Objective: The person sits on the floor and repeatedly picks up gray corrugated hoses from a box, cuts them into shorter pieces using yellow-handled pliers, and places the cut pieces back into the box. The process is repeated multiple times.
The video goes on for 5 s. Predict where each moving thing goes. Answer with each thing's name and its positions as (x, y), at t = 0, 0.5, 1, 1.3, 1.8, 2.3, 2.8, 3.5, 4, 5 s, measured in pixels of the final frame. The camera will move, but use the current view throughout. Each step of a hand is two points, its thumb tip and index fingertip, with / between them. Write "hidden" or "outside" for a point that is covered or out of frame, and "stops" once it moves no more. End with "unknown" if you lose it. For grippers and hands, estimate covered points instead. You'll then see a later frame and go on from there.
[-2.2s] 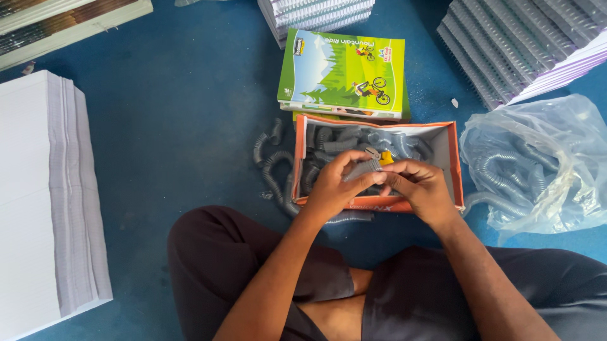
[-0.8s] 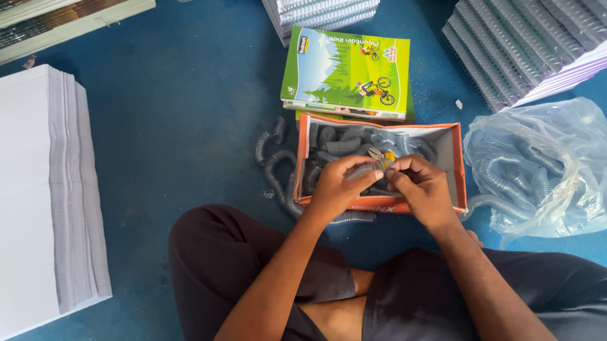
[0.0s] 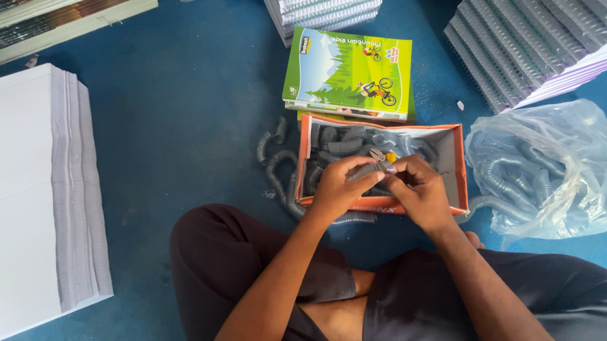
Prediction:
right hand: (382, 173)/(385, 168) (379, 180)/(379, 171) (385, 172)/(388, 167) (388, 168)/(389, 165) (380, 181)/(381, 169) (391, 169)/(392, 165) (381, 191)/(387, 155) (387, 183)/(390, 166) (384, 190)/(384, 168) (383, 192)/(381, 170)

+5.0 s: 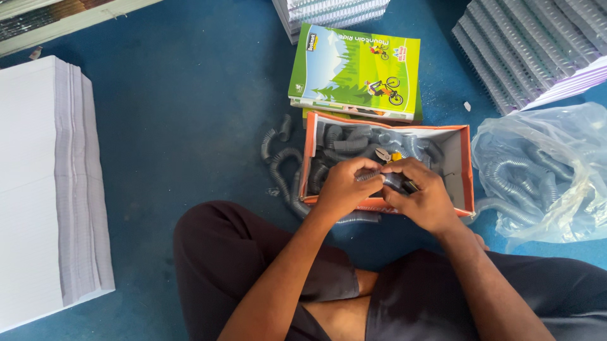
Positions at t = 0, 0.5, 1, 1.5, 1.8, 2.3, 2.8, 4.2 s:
right hand: (387, 191)/(385, 169) (395, 183)/(396, 166) (387, 191)/(387, 170) (392, 185)/(392, 166) (387, 194)/(385, 169) (394, 184)/(398, 165) (382, 194)/(382, 170) (385, 193)/(383, 170)

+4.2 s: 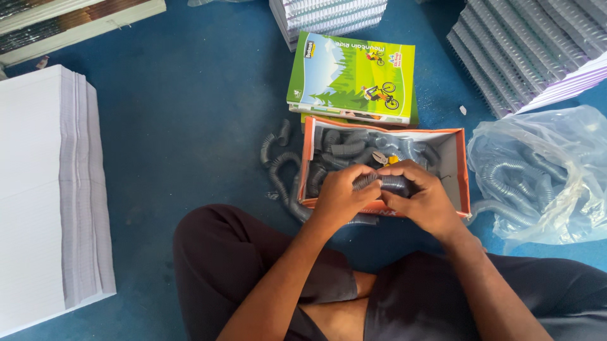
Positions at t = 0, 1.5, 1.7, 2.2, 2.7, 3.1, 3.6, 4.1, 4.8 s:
gray ribbed coil hose: (374, 180) (373, 179) (375, 182) (369, 178) (348, 196) (346, 194) (344, 189) stops
left hand: (378, 184)/(373, 172) (370, 181)/(378, 169) (376, 184)/(374, 167) (373, 184)/(379, 170) (365, 175)/(365, 173) (364, 171)/(362, 171) (358, 161)/(356, 161) stops
right hand: (384, 196)/(381, 173) (389, 187)/(389, 169) (383, 198)/(379, 175) (391, 186)/(392, 166) (392, 175)/(402, 157) (394, 190)/(404, 171) (400, 179)/(405, 163) (397, 188)/(398, 168) (394, 188)/(398, 166)

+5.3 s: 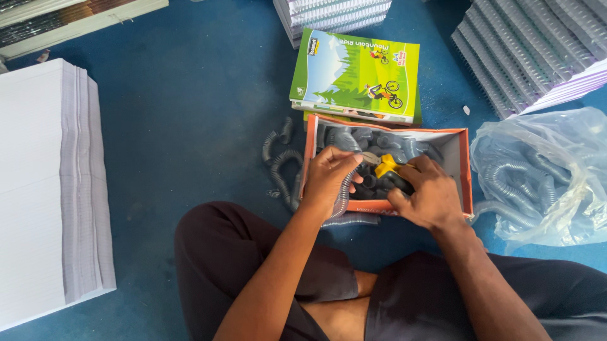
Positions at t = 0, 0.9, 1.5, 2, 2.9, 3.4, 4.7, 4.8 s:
gray ribbed coil hose: (345, 187) (345, 200) (355, 196) (367, 190) (374, 176) stops
yellow-handled pliers: (386, 166) (389, 169) (399, 168) stops
left hand: (358, 158)/(355, 159) (359, 160)/(359, 168) (360, 144)/(368, 144) (358, 151)/(373, 154) (349, 180)/(357, 170) (382, 176)/(382, 180) (385, 183)/(385, 176) (386, 183)/(386, 175)
right hand: (394, 189)/(399, 170) (393, 174)/(408, 174) (367, 202)/(366, 175) (380, 197)/(382, 188) (459, 162)/(463, 163) (389, 194)/(389, 180) (401, 179)/(398, 176) (398, 181)/(395, 179)

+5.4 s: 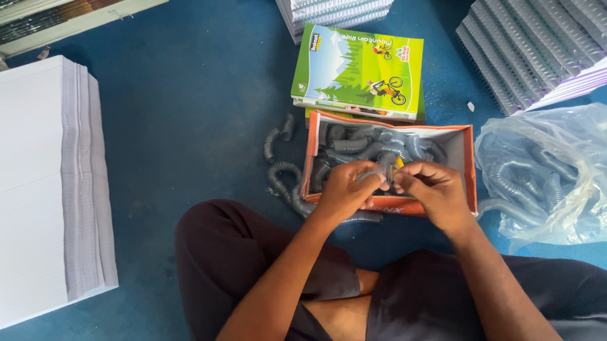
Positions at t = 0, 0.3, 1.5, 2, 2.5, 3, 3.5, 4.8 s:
right hand: (400, 177)/(395, 175) (391, 186)/(389, 179) (396, 178)/(396, 174) (391, 185)/(388, 177) (402, 174)/(400, 172) (392, 186)/(389, 181) (401, 179)/(400, 176) (394, 187)/(398, 168)

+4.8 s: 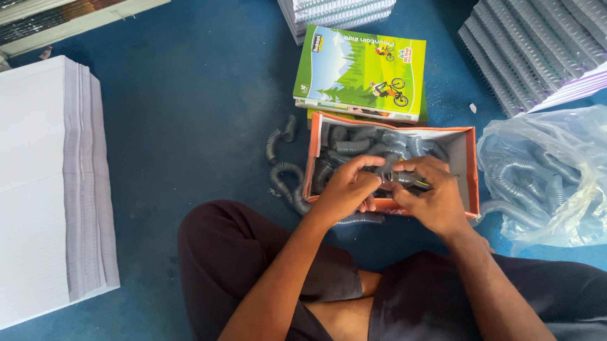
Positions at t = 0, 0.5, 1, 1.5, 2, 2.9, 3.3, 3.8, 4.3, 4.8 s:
left hand: (378, 179)/(384, 163) (386, 183)/(385, 167) (379, 184)/(386, 166) (391, 186)/(388, 168) (381, 185)/(386, 167) (381, 185)/(386, 164) (385, 185)/(386, 165) (389, 189)/(387, 181) (381, 180)/(388, 177) (382, 182)/(382, 176)
right hand: (396, 188)/(399, 169) (390, 195)/(389, 173) (394, 191)/(393, 170) (392, 195)/(390, 173) (393, 194)/(391, 172) (398, 192)/(396, 171) (384, 201)/(385, 176) (405, 187)/(405, 170) (401, 188)/(401, 169) (389, 196)/(389, 172)

